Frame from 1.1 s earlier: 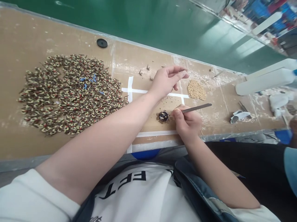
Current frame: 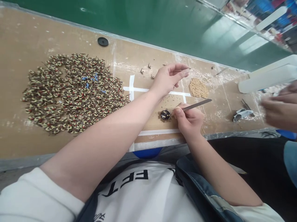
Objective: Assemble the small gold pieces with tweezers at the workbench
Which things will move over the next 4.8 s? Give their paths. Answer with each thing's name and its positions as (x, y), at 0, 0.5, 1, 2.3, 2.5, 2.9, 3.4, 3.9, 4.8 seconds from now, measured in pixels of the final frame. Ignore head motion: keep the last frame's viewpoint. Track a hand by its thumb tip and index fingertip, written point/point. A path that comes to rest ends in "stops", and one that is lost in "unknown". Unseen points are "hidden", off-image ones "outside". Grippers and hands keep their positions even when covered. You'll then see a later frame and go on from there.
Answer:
metal tweezers: (193, 106) (195, 102) (194, 100) (212, 58) (221, 52) (221, 54) (215, 56) stops
small gold piece: (189, 68) (187, 66) (188, 66) (182, 70) (184, 67) (185, 71) stops
left hand: (187, 72)/(189, 70) (187, 70)/(186, 67) (186, 71)/(189, 66) (183, 72)/(180, 68) (183, 71)/(178, 69) (187, 73)/(181, 72) (186, 73)/(181, 74) (185, 73)/(181, 75) (186, 71)/(183, 73)
right hand: (175, 108)/(174, 118) (180, 104)/(175, 113) (182, 101)/(175, 111) (213, 47)/(198, 66) (222, 44)/(205, 63) (217, 47)/(200, 67) (210, 50)/(195, 69) stops

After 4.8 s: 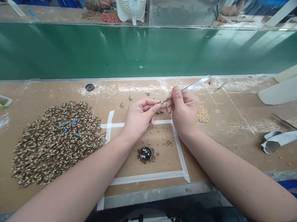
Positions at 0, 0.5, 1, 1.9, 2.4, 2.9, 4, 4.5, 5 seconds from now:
metal tweezers: (187, 89) (188, 90) (188, 90) (191, 91) (213, 102) (233, 112) hidden hidden hidden
small gold piece: (161, 102) (162, 104) (162, 104) (163, 103) (168, 105) hidden hidden hidden hidden
left hand: (162, 104)/(159, 106) (161, 106)/(160, 107) (161, 106)/(161, 107) (169, 104)/(161, 104) (169, 107)/(164, 106) (162, 111)/(160, 107) (121, 202)/(126, 186) unknown

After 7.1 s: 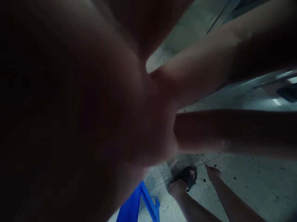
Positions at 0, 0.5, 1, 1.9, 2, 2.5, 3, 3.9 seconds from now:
metal tweezers: hidden hidden hidden hidden (187, 144) (172, 140) hidden hidden

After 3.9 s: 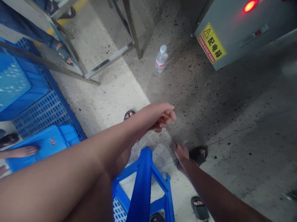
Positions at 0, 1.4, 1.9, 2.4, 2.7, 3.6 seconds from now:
metal tweezers: hidden hidden hidden (206, 120) (178, 124) hidden
left hand: (176, 109)/(174, 120) (180, 123)/(184, 126) (180, 115)/(181, 129) (178, 111)/(175, 124) (175, 106)/(170, 126) (186, 111)/(182, 128)

